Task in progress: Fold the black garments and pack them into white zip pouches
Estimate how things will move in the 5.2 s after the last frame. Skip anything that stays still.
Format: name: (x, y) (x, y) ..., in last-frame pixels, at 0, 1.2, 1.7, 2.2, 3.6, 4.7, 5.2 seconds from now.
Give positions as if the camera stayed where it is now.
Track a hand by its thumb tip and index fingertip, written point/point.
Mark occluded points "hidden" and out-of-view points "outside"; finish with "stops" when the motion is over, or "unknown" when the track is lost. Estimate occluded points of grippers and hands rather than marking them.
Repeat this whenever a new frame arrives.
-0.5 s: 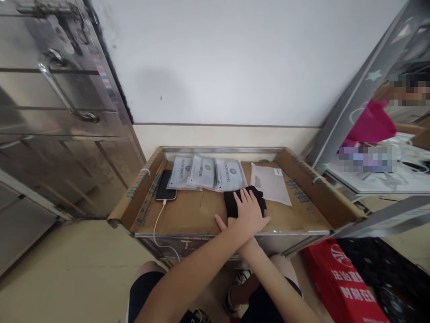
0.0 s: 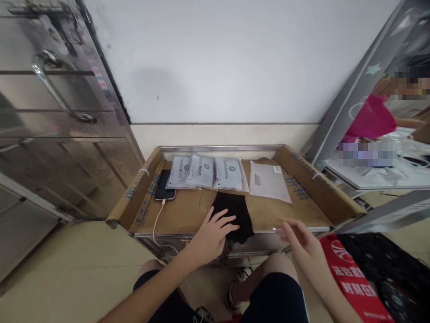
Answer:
folded black garment: (233, 215) (253, 209) (256, 219) (243, 212) (260, 201) (255, 207) (260, 217)
translucent white zip pouch: (269, 181) (255, 186) (265, 200) (272, 192) (280, 199) (250, 190) (263, 207)
left hand: (226, 236)/(242, 226) (235, 219)/(252, 211) (250, 219)/(260, 215) (230, 223)/(244, 210) (244, 200)/(256, 195) (255, 201)/(256, 202) (258, 206)/(260, 204)
right hand: (280, 223)/(276, 220) (255, 195)/(249, 194) (258, 195)/(255, 196) (267, 182)/(265, 184) (273, 184)/(265, 182) (250, 198)/(245, 199) (254, 199)/(251, 196)

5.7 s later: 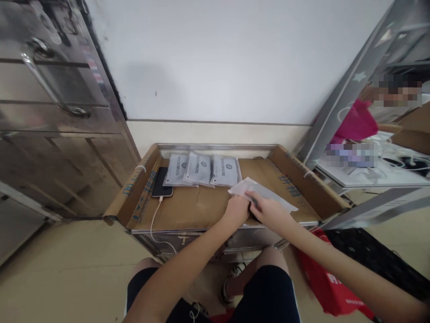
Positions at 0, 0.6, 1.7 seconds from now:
folded black garment: (255, 202) (257, 195) (255, 186)
translucent white zip pouch: (262, 195) (258, 192) (257, 184)
left hand: (250, 203)/(252, 199) (252, 207)/(245, 189) (236, 189)/(238, 189)
right hand: (252, 204)/(247, 194) (265, 205)/(256, 190) (258, 190)/(255, 188)

